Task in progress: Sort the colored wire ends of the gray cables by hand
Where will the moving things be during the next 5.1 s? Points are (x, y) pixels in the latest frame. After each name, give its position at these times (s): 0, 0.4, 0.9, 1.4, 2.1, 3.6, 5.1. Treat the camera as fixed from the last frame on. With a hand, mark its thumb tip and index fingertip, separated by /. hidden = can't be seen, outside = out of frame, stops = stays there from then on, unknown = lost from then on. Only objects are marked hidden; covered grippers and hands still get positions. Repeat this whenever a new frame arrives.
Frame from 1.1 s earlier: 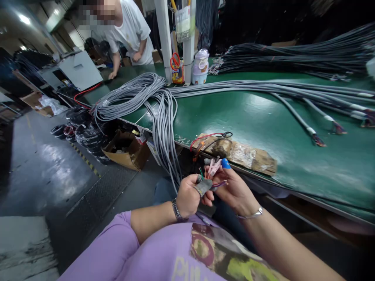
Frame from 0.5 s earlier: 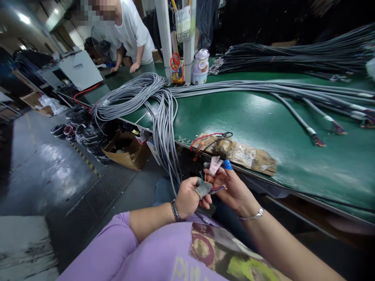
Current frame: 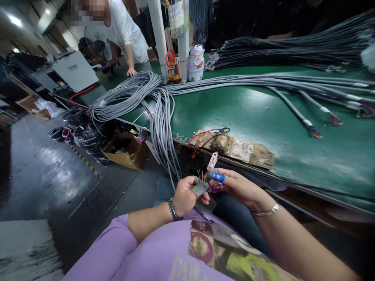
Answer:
gray cable with colored wire ends: (201, 180) (202, 175) (205, 177) (204, 187) (206, 188) (196, 181) (200, 183)
left hand: (209, 182)/(205, 190) (211, 176)/(206, 184) (214, 177)/(209, 186) (221, 197)/(210, 198) (221, 197)/(212, 198) (206, 183)/(203, 190) (210, 181)/(208, 189)
right hand: (213, 176)/(210, 178) (215, 158)/(213, 170) (220, 151)/(210, 161) (205, 184)/(210, 189) (213, 188)/(213, 190) (202, 176)/(206, 180) (222, 153)/(208, 161)

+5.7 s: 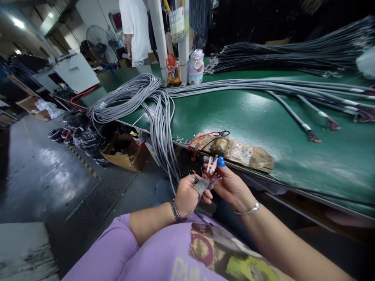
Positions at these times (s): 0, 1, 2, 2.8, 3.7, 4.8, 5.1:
gray cable with colored wire ends: (200, 180) (199, 180) (200, 190) (193, 184) (190, 184) stops
left hand: (210, 179)/(206, 185) (206, 183)/(204, 185) (212, 202)/(209, 203) (204, 187)/(201, 193) (201, 184)/(198, 189) (200, 182)/(198, 187) (199, 182)/(197, 186)
right hand: (216, 156)/(210, 163) (220, 156)/(209, 161) (202, 189)/(205, 192) (202, 183)/(202, 185) (203, 182)/(206, 186) (211, 177)/(213, 184) (208, 178)/(206, 182)

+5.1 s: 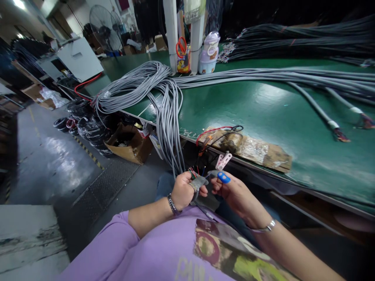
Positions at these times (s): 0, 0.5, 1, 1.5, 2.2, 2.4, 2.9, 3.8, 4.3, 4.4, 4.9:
gray cable with colored wire ends: (196, 176) (195, 175) (197, 177) (204, 172) (207, 177) (205, 178) (207, 174) stops
left hand: (207, 178)/(203, 182) (205, 177)/(202, 180) (206, 176)/(203, 182) (216, 175)/(209, 178) (221, 182)/(215, 186) (220, 183)/(213, 187) (221, 177)/(216, 181) (216, 175)/(210, 180) (217, 179)/(211, 183) (216, 177)/(211, 182) (221, 175)/(213, 180)
right hand: (218, 175)/(214, 179) (214, 179)/(219, 185) (212, 180)/(216, 186) (233, 151)/(219, 162) (234, 150)/(220, 160) (230, 153)/(219, 160) stops

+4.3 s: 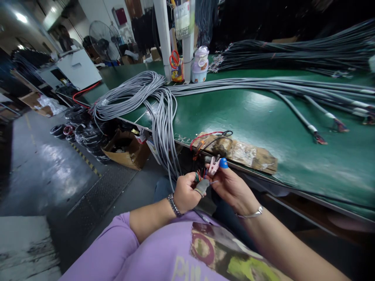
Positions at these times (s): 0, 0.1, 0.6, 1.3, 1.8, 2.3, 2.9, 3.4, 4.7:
gray cable with colored wire ends: (200, 179) (199, 178) (200, 176) (195, 179) (201, 182) (206, 182) (196, 206) hidden hidden
bunch of gray cables with white labels: (282, 84) (282, 84) (282, 84) (282, 84) (282, 84) (282, 84) (282, 84) (282, 84) (294, 90)
loose group of gray cables: (294, 109) (294, 109) (294, 109) (294, 109) (294, 109) (294, 109) (294, 109) (294, 109) (278, 92)
left hand: (210, 182)/(204, 187) (209, 181)/(204, 186) (213, 179)/(206, 183) (203, 181)/(201, 181) (211, 191)/(212, 184) (215, 189)/(217, 184) (200, 205)/(203, 200) (183, 137)/(185, 131) (195, 128)/(197, 126)
right hand: (219, 157)/(212, 162) (220, 157)/(212, 162) (221, 158)/(211, 163) (208, 181)/(209, 182) (218, 165)/(211, 173) (222, 155)/(209, 163) (229, 181)/(221, 184) (284, 136)/(274, 142) (278, 93)/(280, 93)

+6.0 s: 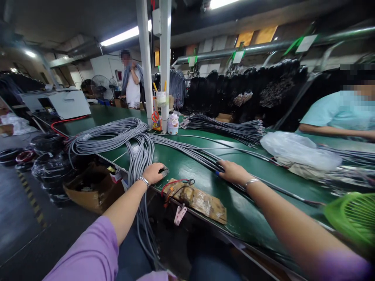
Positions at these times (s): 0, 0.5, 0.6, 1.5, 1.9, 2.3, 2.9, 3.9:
bunch of gray cables with white labels: (230, 170) (216, 163) (214, 159) (222, 169) (245, 181) (256, 160) (207, 215) (161, 251)
loose group of gray cables: (217, 169) (204, 164) (203, 161) (210, 170) (227, 181) (215, 177) stops
left hand: (168, 172)/(167, 171) (169, 172)/(167, 172) (169, 172)/(167, 172) (168, 171)/(166, 172) (168, 169)/(165, 172) (168, 168)/(163, 173) (157, 165)/(160, 160) unknown
right hand: (219, 173)/(217, 165) (206, 166)/(206, 163) (204, 161)/(204, 158) (215, 173)/(212, 167) (240, 192)/(234, 186) (254, 165)/(253, 164) (241, 247)/(236, 259) (153, 261)/(156, 264)

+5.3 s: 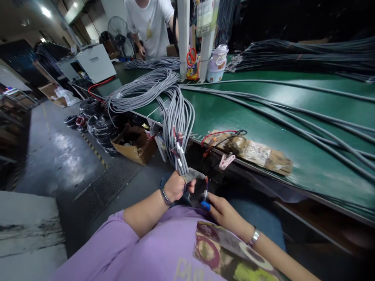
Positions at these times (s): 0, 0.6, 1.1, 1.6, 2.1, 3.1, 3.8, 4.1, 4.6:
bunch of gray cables with white labels: (182, 165) (195, 169) (204, 173) (200, 170) (211, 180) (193, 171) (199, 171) stops
left hand: (198, 173)/(198, 179) (213, 181)/(212, 185) (220, 189)/(212, 190) (218, 186)/(209, 188) (225, 206)/(213, 202) (209, 179)/(204, 184) (216, 188)/(207, 188) (213, 181)/(206, 185) (213, 184)/(205, 186)
right hand: (203, 202)/(202, 206) (202, 201)/(201, 203) (211, 180)/(215, 184) (209, 178)/(212, 180) (214, 174)/(219, 178) (213, 179)/(215, 185) (207, 178)/(209, 184) stops

